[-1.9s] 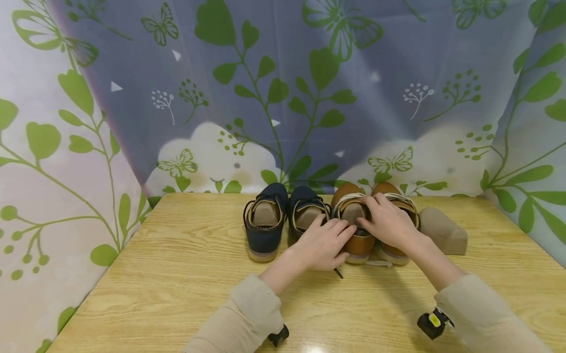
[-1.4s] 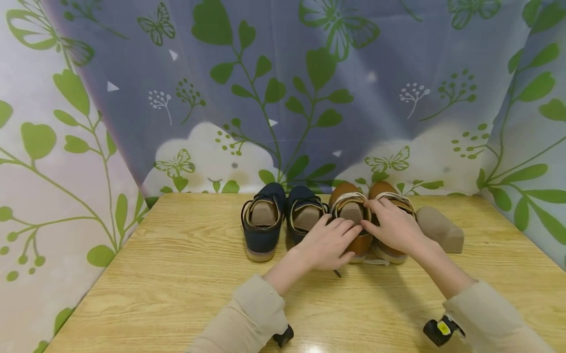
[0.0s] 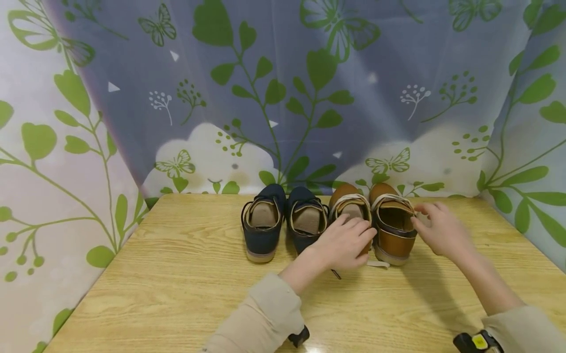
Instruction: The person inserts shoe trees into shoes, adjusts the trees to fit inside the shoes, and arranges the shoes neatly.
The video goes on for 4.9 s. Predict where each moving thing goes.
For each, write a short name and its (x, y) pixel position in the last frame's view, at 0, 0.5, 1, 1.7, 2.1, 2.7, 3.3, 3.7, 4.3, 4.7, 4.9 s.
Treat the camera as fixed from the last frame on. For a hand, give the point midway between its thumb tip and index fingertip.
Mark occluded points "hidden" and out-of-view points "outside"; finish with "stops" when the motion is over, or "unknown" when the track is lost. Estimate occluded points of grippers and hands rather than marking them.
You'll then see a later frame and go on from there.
left hand: (367, 239) (374, 240) (381, 240) (383, 240) unknown
right hand: (405, 212) (423, 214) (434, 218) (439, 231) (441, 236) (443, 234) (443, 236) (440, 237) (446, 227) (449, 223) (450, 221)

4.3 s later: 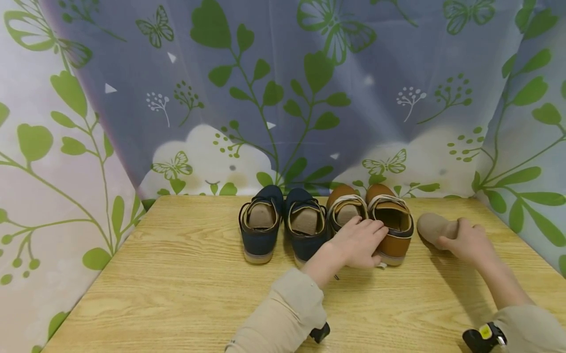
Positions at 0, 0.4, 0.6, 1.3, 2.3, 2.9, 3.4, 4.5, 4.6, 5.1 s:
beige cardboard shoe tree: (439, 230) (441, 230) (442, 229) (443, 224) (443, 211) (441, 206) (437, 204) (425, 212) (424, 213) (419, 217)
right hand: (442, 227) (445, 223) (446, 221) (447, 214) (449, 202) (448, 197) (446, 196) (435, 199) (434, 200) (427, 203)

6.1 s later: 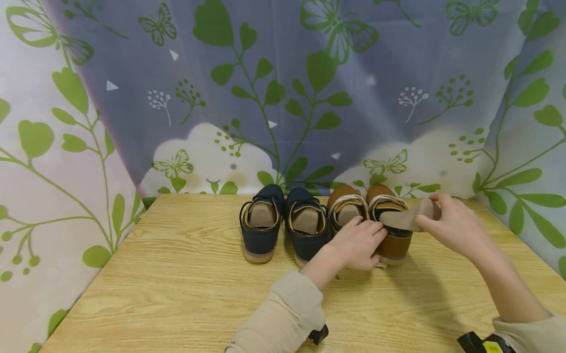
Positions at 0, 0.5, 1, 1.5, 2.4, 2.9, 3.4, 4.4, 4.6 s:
beige cardboard shoe tree: (411, 217) (409, 216) (406, 216) (402, 215) (398, 213) (396, 212) (396, 213) (389, 213) (389, 214)
right hand: (416, 204) (413, 205) (409, 203) (404, 202) (400, 202) (398, 202) (392, 206) stops

